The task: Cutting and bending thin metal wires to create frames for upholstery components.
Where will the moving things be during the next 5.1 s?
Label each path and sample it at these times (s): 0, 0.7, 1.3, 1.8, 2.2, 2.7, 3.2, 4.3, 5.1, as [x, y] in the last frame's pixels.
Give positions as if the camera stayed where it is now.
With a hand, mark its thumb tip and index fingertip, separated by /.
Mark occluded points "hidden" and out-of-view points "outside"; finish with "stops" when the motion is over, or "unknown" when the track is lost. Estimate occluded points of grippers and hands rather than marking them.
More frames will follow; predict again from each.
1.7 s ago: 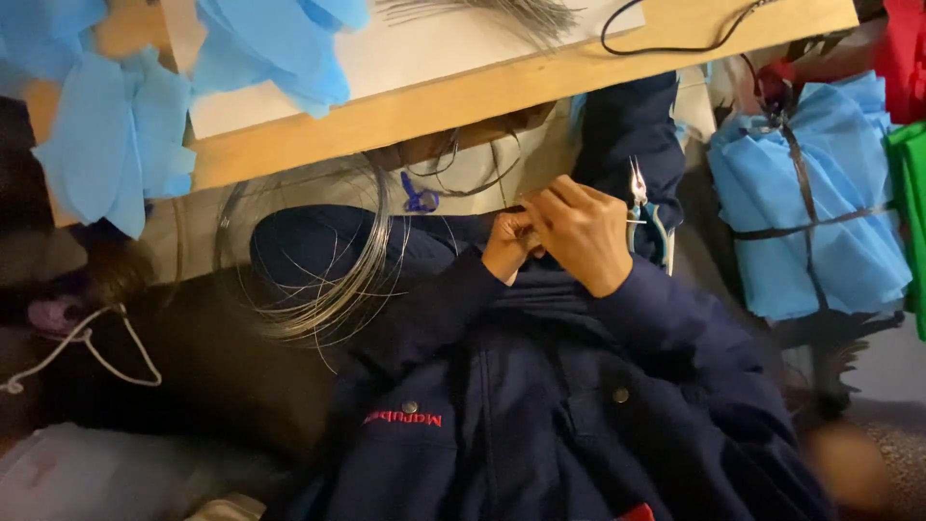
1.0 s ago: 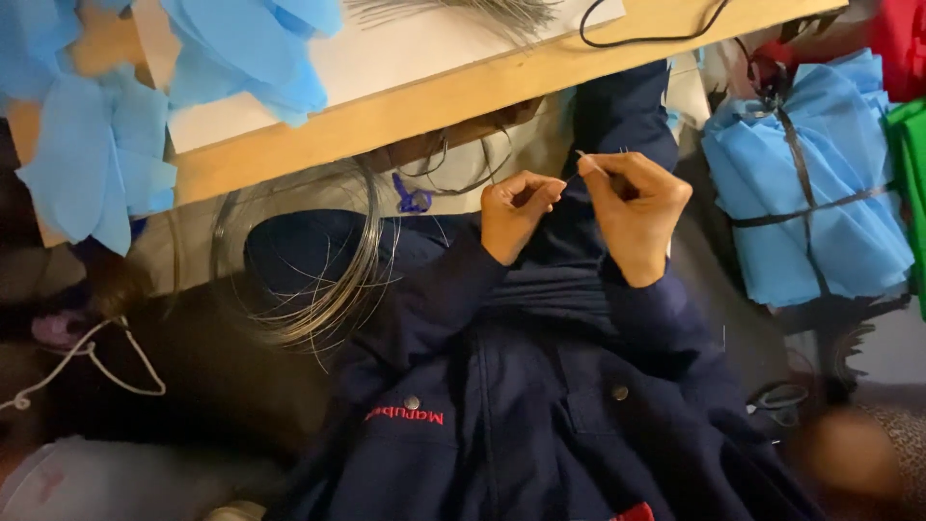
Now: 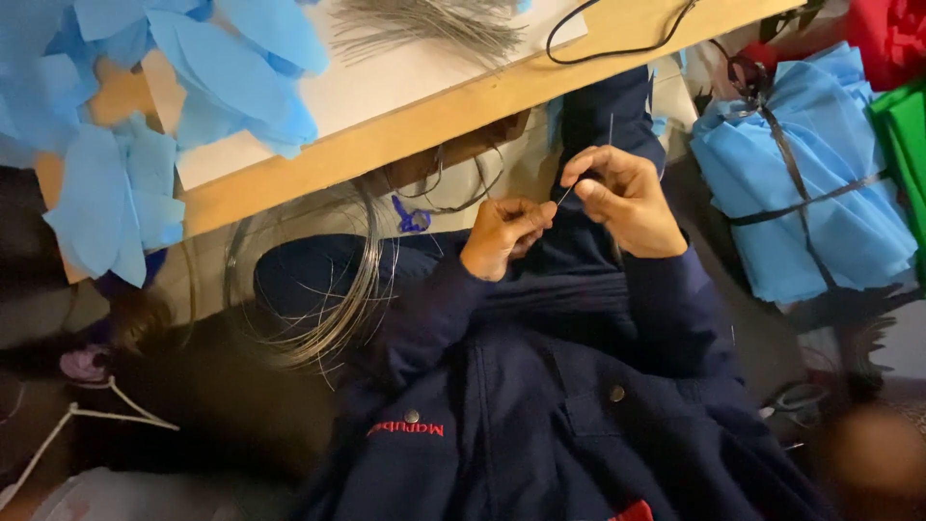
short straight piece of wire: [596, 162] [607, 161] [601, 178] [663, 183] [589, 159] [525, 136] [525, 155] [535, 180] [540, 181]
left hand: [552, 211]/[540, 226] [547, 216]/[539, 225] [553, 206]/[555, 208] [615, 200]/[617, 198] [579, 172]/[591, 166] [529, 141]/[532, 133] [519, 160]/[523, 157] [535, 192]/[538, 191] [543, 201]/[542, 197]
right hand: [579, 183]/[573, 172] [575, 184]/[585, 176] [606, 166]/[620, 163] [679, 176]/[697, 172] [622, 134]/[623, 90] [547, 154]/[546, 139] [530, 171]/[532, 168] [549, 158]/[548, 157] [559, 157]/[555, 159]

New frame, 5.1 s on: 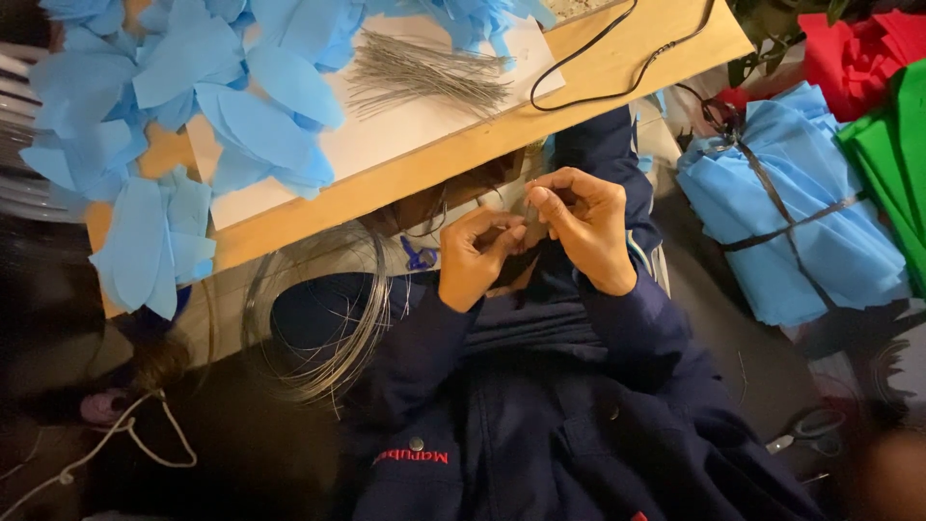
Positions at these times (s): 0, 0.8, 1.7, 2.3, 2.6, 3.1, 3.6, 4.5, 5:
short straight piece of wire: [521, 211] [494, 199] [445, 203] [446, 203] [456, 209] [451, 209] [456, 200] [413, 232] [429, 243]
left hand: [525, 229]/[524, 226] [506, 216]/[501, 217] [442, 194]/[443, 203] [444, 197]/[443, 207] [457, 201]/[454, 207] [453, 203]/[449, 207] [467, 216]/[462, 222] [424, 227]/[423, 236] [480, 240]/[474, 246]
right hand: [534, 189]/[532, 191] [508, 188]/[500, 186] [470, 235]/[468, 230] [468, 241]/[467, 237] [473, 238]/[474, 231] [484, 244]/[481, 240] [479, 239]/[480, 235] [479, 252]/[477, 245] [488, 249]/[493, 246]

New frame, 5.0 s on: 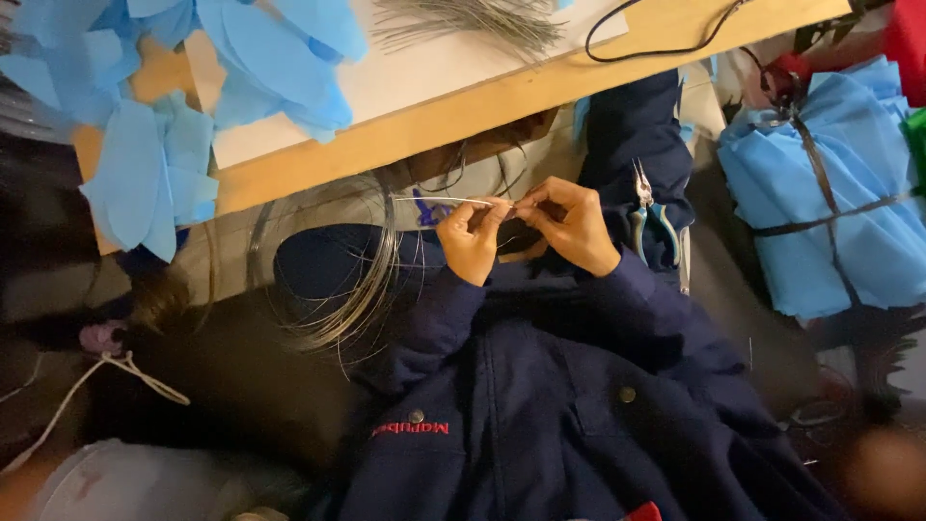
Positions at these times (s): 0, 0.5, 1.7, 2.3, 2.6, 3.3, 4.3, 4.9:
needle-nose pliers with blue and cream handles: [650, 213] [654, 212] [503, 252] [500, 241] [500, 242] [507, 240] [516, 243] [542, 257]
short straight piece of wire: [454, 201] [440, 206] [409, 247] [421, 248] [422, 247] [433, 248] [437, 246] [508, 232]
left hand: [510, 202]/[504, 208] [483, 201]/[480, 209] [437, 229]/[440, 230] [446, 230]/[445, 234] [446, 234]/[447, 237] [456, 235]/[457, 237] [472, 232]/[473, 238] [518, 227]/[519, 221]
right hand: [519, 213]/[525, 210] [614, 256]/[657, 243] [509, 300]/[498, 281] [498, 281]/[493, 271] [498, 282]/[495, 274] [488, 276]/[506, 251] [506, 259]/[521, 267] [541, 293]/[543, 269]

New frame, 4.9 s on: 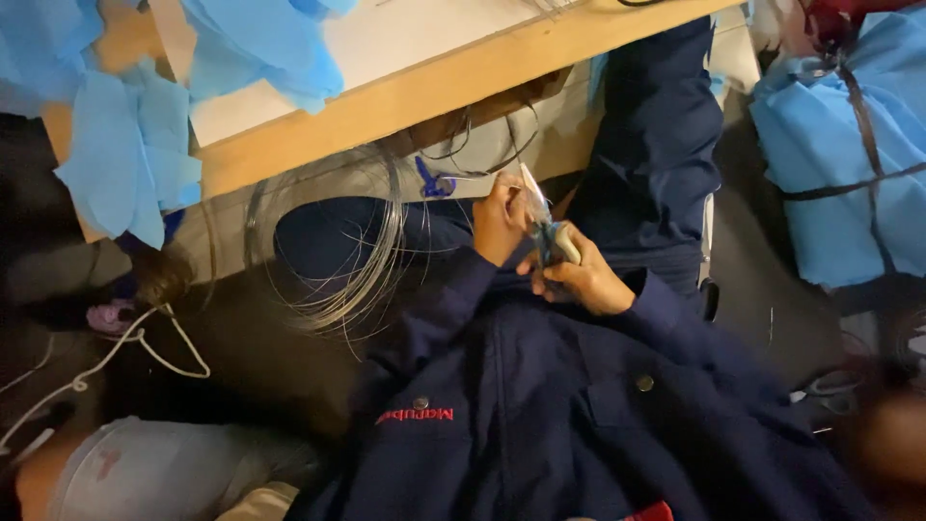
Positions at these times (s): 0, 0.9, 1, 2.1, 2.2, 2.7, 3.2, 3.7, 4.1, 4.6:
needle-nose pliers with blue and cream handles: [546, 226] [661, 173] stops
coil of thin silver wire: [326, 242] [326, 242] [326, 242] [326, 242] [326, 242] [326, 242] [318, 223] [320, 222] [313, 239] [312, 237]
short straight piece of wire: [509, 200] [524, 198] [524, 199] hidden hidden hidden [451, 252] [442, 263] hidden hidden
left hand: [521, 194]/[521, 187] [537, 228]/[537, 225] [540, 234]/[538, 229] [491, 240]/[493, 228] [492, 242]/[492, 230] [488, 269]/[489, 268] [310, 235]/[311, 249] [247, 226]/[252, 231] [268, 237]/[276, 210] [306, 274]/[330, 260]
right hand: [544, 268]/[547, 241] [632, 200]/[647, 193] [578, 199]/[571, 188] [551, 25]/[544, 30] [523, 68]/[514, 73] [447, 242]/[445, 236] [433, 221]/[434, 216] [428, 229]/[427, 222] [342, 254]/[333, 239] [303, 228]/[309, 244]

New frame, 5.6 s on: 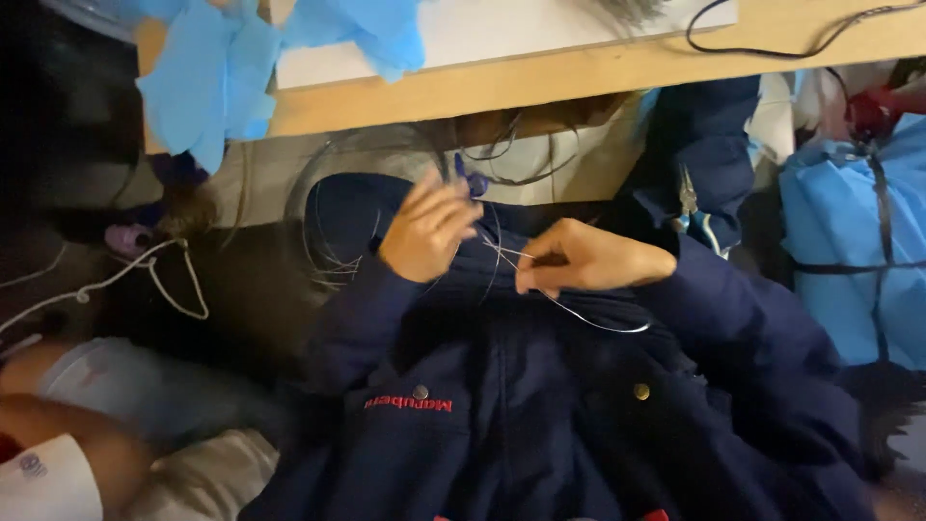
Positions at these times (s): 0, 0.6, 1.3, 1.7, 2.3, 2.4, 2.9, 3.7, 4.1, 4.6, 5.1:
coil of thin silver wire: [370, 208] [388, 202] [387, 206] [388, 213] [379, 218] [379, 218] [379, 218] [379, 218] [379, 218] [379, 219] [404, 209]
short straight piece of wire: hidden [688, 211] [683, 199] [686, 206] [692, 208] [692, 207] [697, 208] [694, 202] [707, 205] [689, 147] [722, 121]
left hand: [476, 223]/[475, 206] [521, 198]/[523, 202] [582, 249]/[586, 228] [592, 251]/[611, 260] [590, 255]/[612, 258] [592, 256]/[612, 259] [592, 251]/[616, 252] [602, 229]/[597, 243] [592, 214]/[577, 241] [551, 168]/[571, 180] [610, 162]/[612, 149]
right hand: [527, 280]/[533, 296] [739, 167]/[674, 175] [629, 229]/[631, 197] [625, 242]/[640, 200] [656, 218]/[634, 205] [652, 218]/[633, 206] [647, 204]/[630, 194] [628, 200]/[626, 191] [629, 193]/[630, 190] [617, 145]/[623, 131] [640, 115]/[642, 103]

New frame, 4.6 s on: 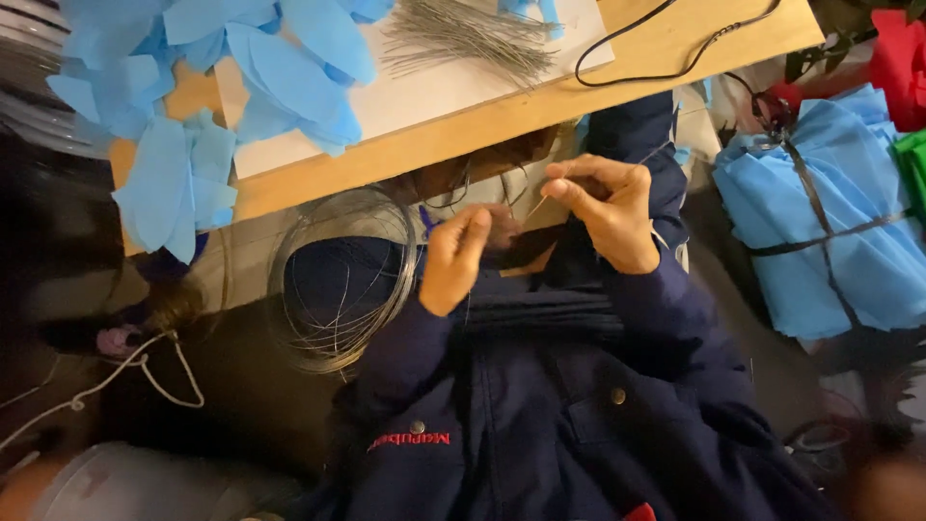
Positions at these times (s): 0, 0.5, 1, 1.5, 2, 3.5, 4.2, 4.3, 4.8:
coil of thin silver wire: [344, 279] [359, 269] [363, 264] [349, 276] stops
short straight piece of wire: [605, 177] [619, 154] [489, 172] [490, 202] [495, 210] [502, 216] [476, 181] [452, 169] [452, 180]
left hand: [490, 212]/[512, 219] [532, 201]/[533, 191] [494, 181]/[496, 169] [500, 220]/[499, 212] [494, 222]/[495, 218] [500, 226]/[509, 230] [484, 187]/[485, 201] [461, 166]/[462, 180] [433, 166]/[435, 173]
right hand: [544, 184]/[548, 171] [551, 159]/[553, 148] [563, 176]/[541, 142] [506, 205]/[507, 198] [500, 204]/[503, 197] [505, 209]/[508, 210] [536, 185]/[502, 155] [513, 225]/[476, 171] [509, 202]/[503, 186]

